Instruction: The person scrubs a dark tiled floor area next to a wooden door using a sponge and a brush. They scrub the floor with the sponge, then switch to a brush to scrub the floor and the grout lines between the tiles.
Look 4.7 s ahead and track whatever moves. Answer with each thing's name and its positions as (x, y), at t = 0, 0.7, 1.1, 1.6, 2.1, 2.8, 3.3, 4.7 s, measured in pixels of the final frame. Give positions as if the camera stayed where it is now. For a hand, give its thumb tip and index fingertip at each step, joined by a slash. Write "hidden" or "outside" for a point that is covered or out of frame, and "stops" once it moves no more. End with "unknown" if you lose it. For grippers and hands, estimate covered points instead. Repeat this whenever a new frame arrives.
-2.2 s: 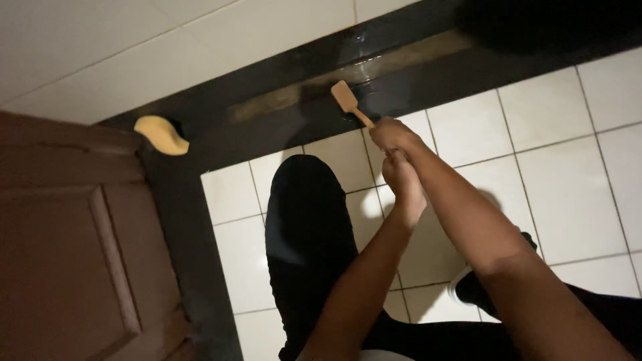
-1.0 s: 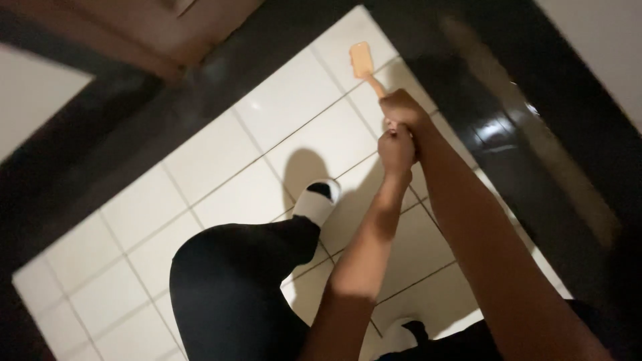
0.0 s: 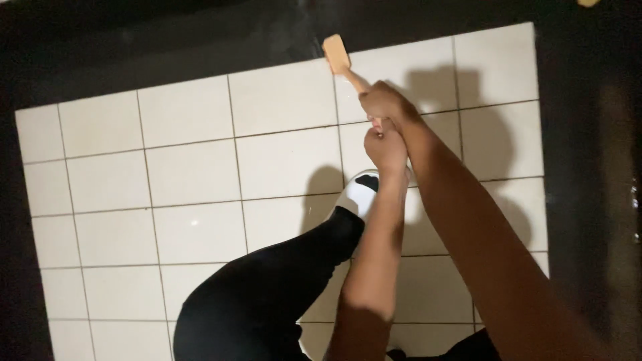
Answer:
orange long-handled scrub brush: (352, 77) (369, 58) (386, 72) (372, 73) (407, 84) (440, 64) outside outside
left hand: (394, 124)/(400, 132) (391, 107)/(402, 117) (401, 121)/(411, 135) (396, 125)/(406, 134) (428, 140)/(441, 159) (460, 123)/(465, 140) (524, 34)/(541, 74) (545, 15)/(534, 14)
right hand: (364, 100)/(373, 111) (380, 81)/(383, 92) (390, 92)/(396, 97) (378, 95)/(386, 101) (422, 110)/(425, 115) (452, 91)/(456, 101) (529, 39)/(523, 41) (526, 10)/outside

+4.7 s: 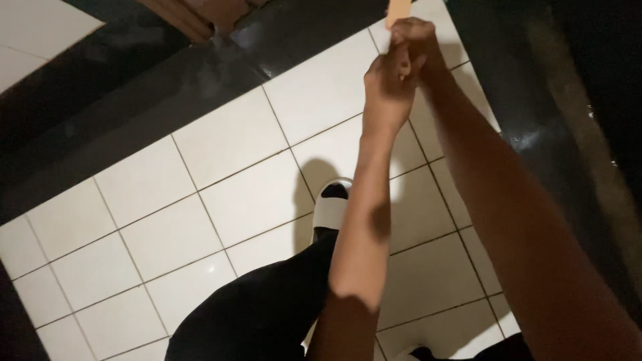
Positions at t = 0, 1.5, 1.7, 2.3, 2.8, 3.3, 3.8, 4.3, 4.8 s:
orange long-handled scrub brush: (398, 18) (548, 108) (542, 105) (415, 88) (581, 106) (378, 107) (582, 134) (398, 105) (442, 113)
left hand: (417, 62)/(410, 62) (563, 164)/(576, 145) (573, 169)/(577, 143) (476, 153)/(475, 139) (630, 181)/(625, 168) (437, 140)/(438, 139) (627, 200)/(610, 201) (461, 156)/(461, 144) (503, 175)/(499, 158)
right hand: (404, 59)/(394, 42) (544, 120)/(535, 114) (539, 123)/(536, 107) (422, 128)/(420, 120) (575, 134)/(568, 121) (419, 125)/(397, 122) (583, 165)/(578, 145) (404, 130)/(403, 122) (449, 147)/(450, 131)

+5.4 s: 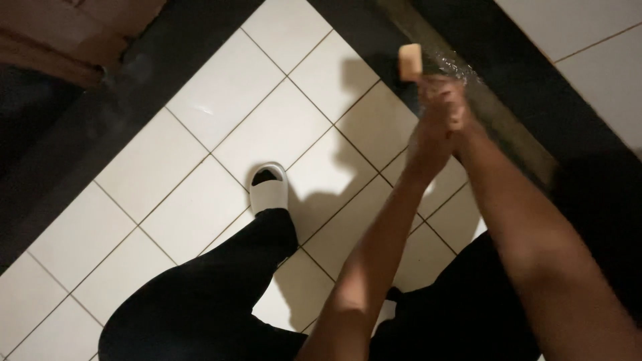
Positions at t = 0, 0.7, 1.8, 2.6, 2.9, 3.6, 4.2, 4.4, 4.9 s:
orange long-handled scrub brush: (413, 73) (210, 140) (316, 86) (416, 58) (399, 51) (349, 92) (361, 59) (310, 84) (365, 50)
left hand: (458, 121)/(449, 102) (247, 157)/(249, 156) (375, 111)/(368, 115) (453, 92)/(459, 83) (436, 84)/(435, 70) (395, 113)/(393, 110) (409, 92)/(409, 84) (347, 105)/(344, 99) (396, 79)/(393, 71)
right hand: (431, 96)/(424, 85) (238, 160)/(225, 150) (350, 117)/(333, 105) (406, 97)/(394, 78) (413, 84)/(406, 71) (377, 122)/(356, 124) (372, 101)/(353, 98) (337, 105)/(322, 101) (381, 80)/(372, 78)

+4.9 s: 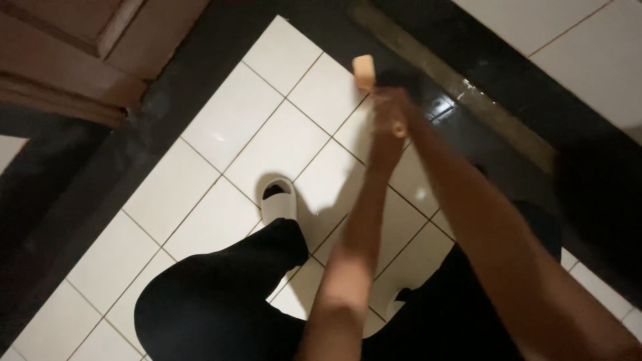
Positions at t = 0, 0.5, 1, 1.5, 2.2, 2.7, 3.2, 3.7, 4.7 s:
orange long-handled scrub brush: (368, 84) (420, 84) (406, 91) (401, 89) (386, 90) (371, 63) (374, 58) (373, 38) outside
left hand: (396, 116)/(393, 108) (469, 118)/(457, 106) (437, 122)/(431, 112) (425, 121)/(422, 110) (391, 59)/(396, 53) (380, 70)/(377, 48) (374, 62)/(378, 56) (385, 61)/(391, 38) (355, 7)/(376, 4)
right hand: (383, 115)/(375, 111) (434, 104)/(428, 103) (410, 105)/(410, 96) (402, 102)/(402, 100) (390, 96)/(393, 100) (366, 87)/(370, 92) (362, 69)/(367, 67) (393, 48)/(404, 49) (372, 12)/(367, 8)

